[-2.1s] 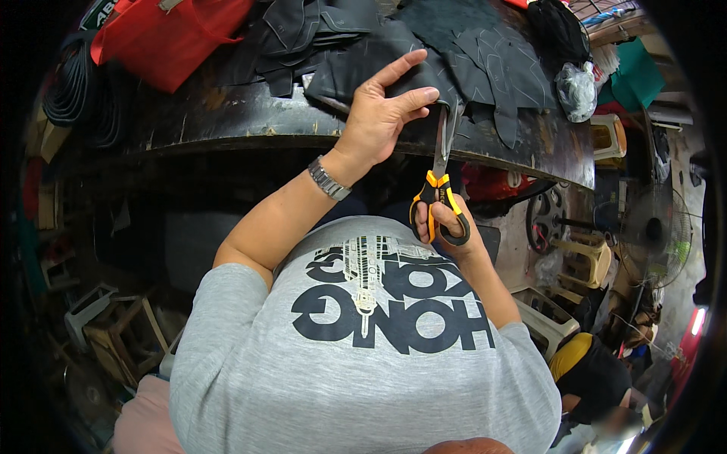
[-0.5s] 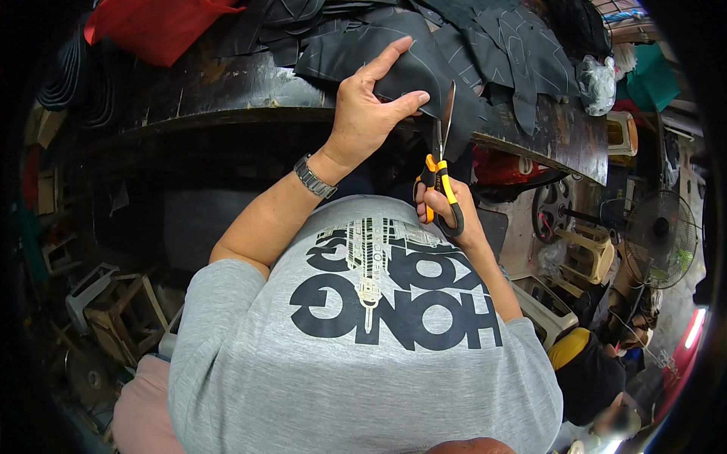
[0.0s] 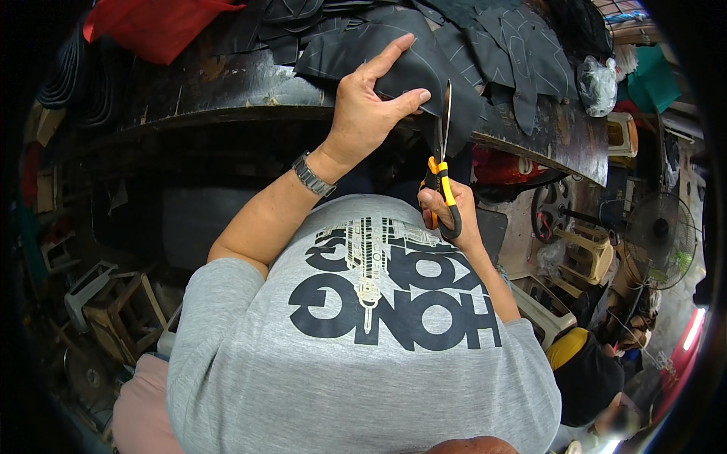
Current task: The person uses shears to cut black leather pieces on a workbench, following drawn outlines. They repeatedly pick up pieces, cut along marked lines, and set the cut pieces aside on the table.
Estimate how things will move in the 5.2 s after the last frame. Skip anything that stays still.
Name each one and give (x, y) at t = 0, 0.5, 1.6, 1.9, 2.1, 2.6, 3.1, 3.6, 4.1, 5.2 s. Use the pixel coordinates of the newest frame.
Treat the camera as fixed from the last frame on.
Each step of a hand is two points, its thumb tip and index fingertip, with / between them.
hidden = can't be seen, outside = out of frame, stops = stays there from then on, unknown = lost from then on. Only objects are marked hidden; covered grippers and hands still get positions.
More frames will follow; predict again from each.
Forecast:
black leather sheet with drawn outlines: (400, 64) (398, 66) (412, 65) (411, 70) (411, 68) (410, 71) (408, 77) (409, 82) (409, 87) (409, 92)
left hand: (424, 96)/(413, 41) (422, 97)/(413, 42) (432, 104)/(421, 40) (428, 101)/(423, 45) (429, 99)/(423, 47) (428, 103)/(422, 45) (426, 109)/(428, 52) (425, 115)/(429, 58) (427, 120)/(432, 62) (422, 135)/(431, 74)
right hand: (414, 190)/(422, 197) (415, 192)/(420, 201) (423, 182)/(426, 192) (421, 186)/(427, 196) (424, 183)/(426, 192) (427, 181)/(426, 191) (426, 188)/(428, 200) (429, 191)/(429, 201) stops

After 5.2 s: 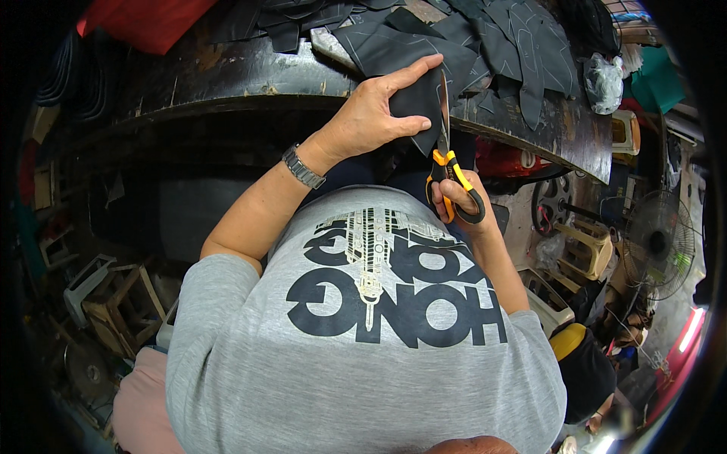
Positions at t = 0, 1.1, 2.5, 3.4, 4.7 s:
yellow and black shears: (445, 158) (441, 154) (423, 157) (428, 158) (427, 147)
black leather sheet with drawn outlines: (415, 82) (410, 83) (411, 90) (421, 87) (413, 57)
left hand: (427, 127)/(437, 64) (423, 109)/(428, 53) (401, 123)/(393, 75) (409, 122)/(403, 78) (390, 70)/(392, 41)
right hand: (439, 183)/(434, 192) (438, 172)/(429, 187) (426, 169)/(411, 200) (416, 166)/(412, 199) (418, 180)/(417, 180)

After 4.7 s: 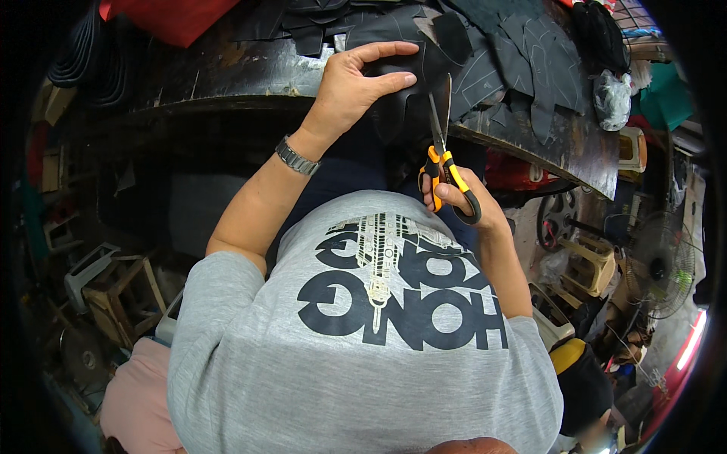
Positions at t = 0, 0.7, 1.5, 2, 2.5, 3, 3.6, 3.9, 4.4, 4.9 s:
yellow and black shears: (441, 157) (448, 138) (448, 144) (445, 143) (439, 150) (445, 124) (440, 131) (443, 161) stops
black leather sheet with drawn outlines: (432, 68) (445, 67) (439, 63) (438, 63) (434, 62) (432, 63) (440, 71) (441, 75) (446, 79) (445, 80)
left hand: (409, 80)/(412, 51) (433, 75)/(442, 36) (434, 75)/(430, 26) (434, 78)/(431, 28) (431, 77)/(425, 24) (439, 90)/(420, 24) (425, 75)/(419, 38) (407, 85)/(418, 45) (413, 111)/(435, 61) (412, 112)/(439, 60)
right hand: (430, 187)/(429, 188) (436, 159)/(427, 166) (436, 169)/(434, 177) (438, 167)/(431, 179) (419, 171)/(423, 188) (432, 142)/(429, 161) (426, 153)/(430, 174) (440, 191)/(436, 195) stops

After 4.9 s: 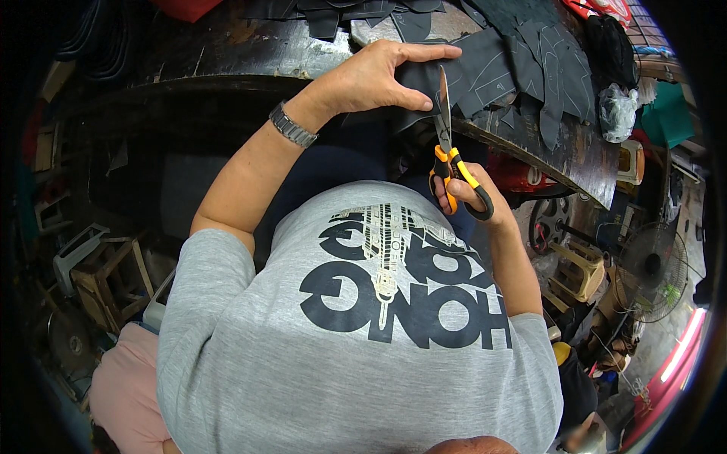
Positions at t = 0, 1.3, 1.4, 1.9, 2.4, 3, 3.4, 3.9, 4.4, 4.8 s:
yellow and black shears: (448, 155) (438, 160) (437, 160) (437, 162) (441, 166) (445, 158) (450, 172) (448, 173) (463, 164) (458, 148)
black leather sheet with drawn outlines: (461, 77) (459, 76) (460, 76) (459, 71) (473, 73) (485, 72) (491, 73) (489, 72) (485, 63) (485, 63)
left hand: (425, 105)/(457, 56) (410, 105)/(451, 60) (410, 104)/(449, 57) (426, 113)/(436, 47) (446, 121)/(431, 52) (440, 98)/(442, 51) (448, 108)/(444, 47) (442, 105)/(441, 49) (439, 116)/(449, 67) (431, 112)/(445, 62)
right hand: (447, 184)/(439, 189) (446, 184)/(434, 198) (446, 183)/(432, 198) (451, 179)/(426, 195) (443, 177)/(427, 205) (441, 173)/(432, 200) (439, 171)/(433, 193) (427, 175)/(431, 195) (448, 164)/(439, 181) (448, 167)/(441, 186)

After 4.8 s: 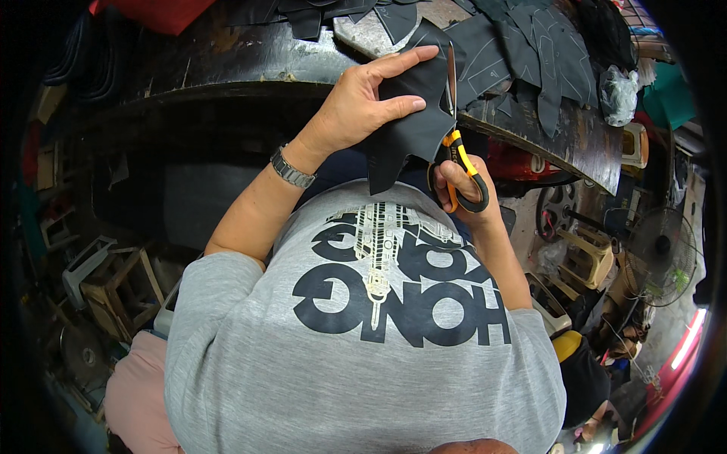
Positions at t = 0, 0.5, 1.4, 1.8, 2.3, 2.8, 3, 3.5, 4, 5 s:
yellow and black shears: (453, 141) (453, 147) (461, 140) (464, 152) (446, 154) (454, 136) (448, 136) (446, 143) (461, 130) (457, 137)
large angular black leather cutout: (409, 123) (406, 127) (406, 142) (390, 134) (362, 67) outside outside stops
left hand: (422, 105)/(433, 53) (419, 113)/(432, 63) (419, 126)/(435, 70) (402, 129)/(434, 102) (400, 56)/(433, 42) outside (444, 85)/(455, 48) (427, 66)/(432, 46) (441, 78)/(438, 47) (458, 75)/(461, 29)
right hand: (443, 162)/(438, 181) (438, 171)/(446, 185) (445, 161)/(455, 176) (465, 180)/(460, 189) (447, 180)/(439, 190) (442, 157)/(438, 176) (435, 155)/(429, 179) (438, 161)/(429, 183) (459, 143)/(448, 165) (441, 160)/(437, 167)

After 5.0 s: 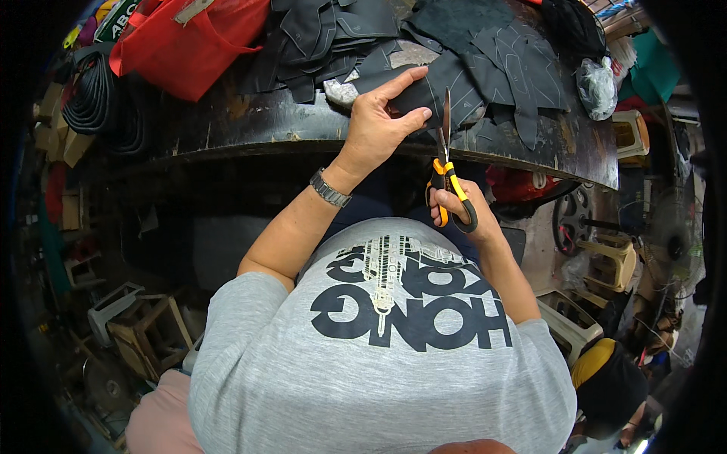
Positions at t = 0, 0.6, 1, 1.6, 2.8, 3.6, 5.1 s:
yellow and black shears: (444, 169) (440, 178) (439, 168) (437, 169) (483, 162) (479, 178) (438, 152)
black leather sheet with drawn outlines: (437, 91) (436, 92) (434, 92) (446, 92) (446, 92) (509, 81) (437, 81)
small black leather cutout: hidden hidden hidden (397, 106) outside (312, 15) (312, 15)
left hand: (430, 114)/(426, 72) (425, 119)/(417, 71) (427, 131)/(414, 71) (431, 142)/(417, 77) (332, 28)/outside (496, 70)/(501, 48) (438, 97)/(432, 55)
right hand: (431, 192)/(432, 199) (422, 200)/(433, 211) (424, 189)/(432, 201) (421, 188)/(432, 205) (492, 168)/(463, 187) (463, 188)/(457, 204) (422, 167)/(413, 176)

